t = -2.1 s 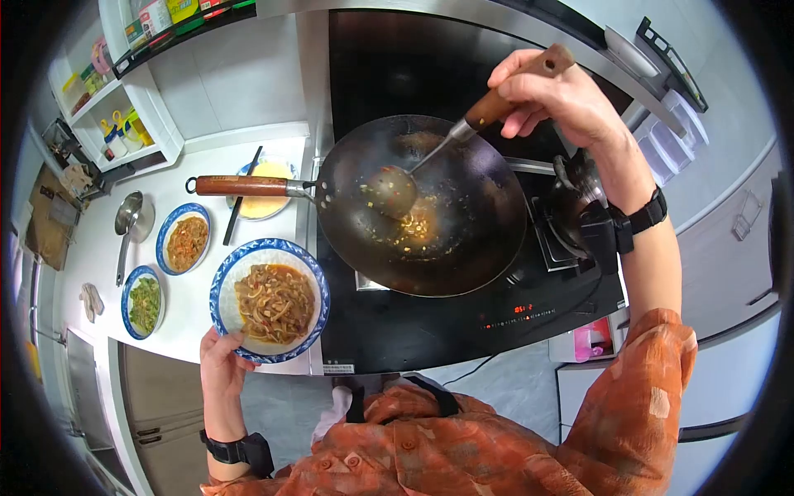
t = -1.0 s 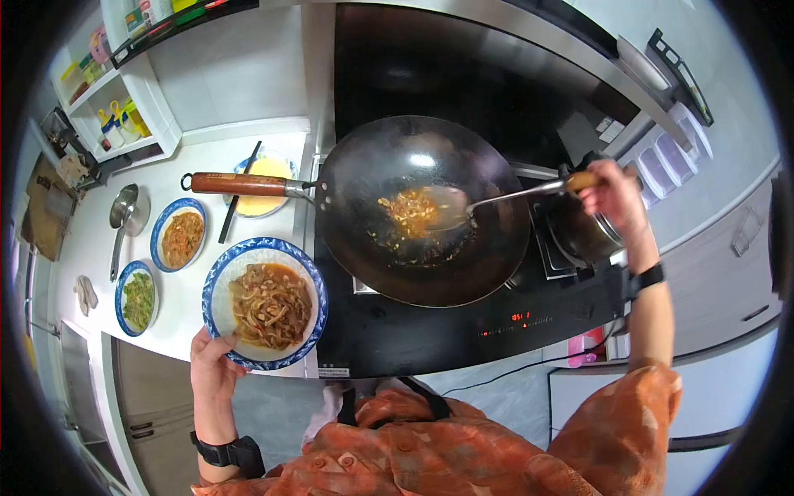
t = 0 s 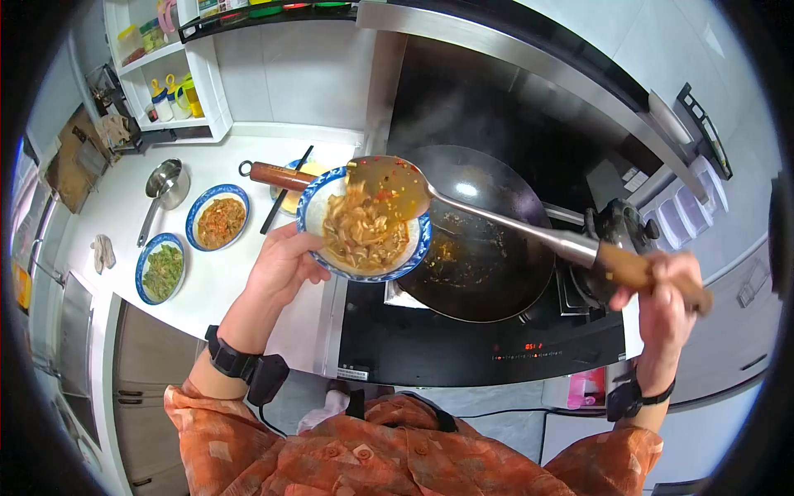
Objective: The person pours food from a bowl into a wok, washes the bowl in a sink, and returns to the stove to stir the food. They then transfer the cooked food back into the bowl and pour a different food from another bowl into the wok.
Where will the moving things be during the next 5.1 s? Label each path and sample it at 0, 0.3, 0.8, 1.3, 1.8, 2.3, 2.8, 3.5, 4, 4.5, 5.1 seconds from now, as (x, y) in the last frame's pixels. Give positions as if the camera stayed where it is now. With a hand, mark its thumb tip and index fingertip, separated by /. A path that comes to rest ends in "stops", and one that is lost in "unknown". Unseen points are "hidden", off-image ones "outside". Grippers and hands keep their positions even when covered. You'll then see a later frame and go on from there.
metal spatula with wooden handle: (527, 231) (552, 203) (507, 231) (512, 237) (567, 203) (516, 222) (487, 210) (463, 252) (578, 227) (491, 216) (466, 251)
blue-rimmed bowl of brown shredded stir-fry: (365, 224) (355, 227) (304, 271) (308, 289) (312, 293) (323, 296) (325, 282) stops
left hand: (318, 240)/(329, 233) (310, 244)/(320, 235) (262, 294)/(272, 284) (267, 314)/(276, 300) (274, 316)/(282, 301) (283, 317)/(289, 303) (286, 302)/(296, 289) (283, 289)/(292, 280) stops
right hand: (667, 292)/(661, 267) (662, 249)/(657, 237) (578, 261)/(578, 250) (572, 264)/(565, 255) (627, 167)/(622, 170) (586, 186)/(577, 187) (577, 162)/(564, 167) (623, 252)/(609, 235) (646, 185)/(638, 191) (572, 178)/(562, 181) (628, 267)/(624, 249)

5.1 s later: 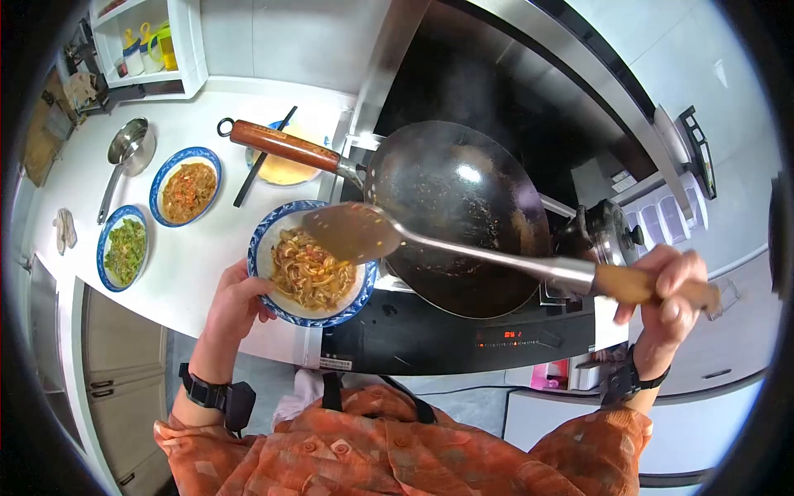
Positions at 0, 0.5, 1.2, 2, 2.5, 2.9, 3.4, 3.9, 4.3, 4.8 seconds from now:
metal spatula with wooden handle: (509, 260) (565, 221) (490, 206) (360, 280) (344, 277) (339, 279) (331, 274) (345, 261) (367, 258) (557, 250)
blue-rimmed bowl of brown shredded stir-fry: (313, 264) (311, 265) (311, 263) (253, 267) stops
blue-rimmed bowl of green peppers: (123, 248) (123, 248) (123, 248) (123, 248) (123, 248) (123, 248) (123, 248) (123, 248) (126, 250) (131, 295)
left hand: (266, 284)/(277, 268) (269, 286)/(278, 270) (267, 285)/(276, 272) (223, 292)/(228, 283) (215, 273)/(212, 269) (236, 272)/(230, 264) (216, 272)/(214, 269) (92, 291)/(93, 288) (120, 283)/(124, 276) (124, 340)/(124, 324)
right hand: (674, 305)/(664, 282) (636, 190)/(627, 193) (651, 205)/(632, 191) (512, 332)/(506, 306) (493, 330)/(493, 304) (491, 343)/(493, 315) (488, 334)/(489, 306) (489, 305)/(486, 286) (532, 296)/(515, 282) (619, 290)/(614, 281)

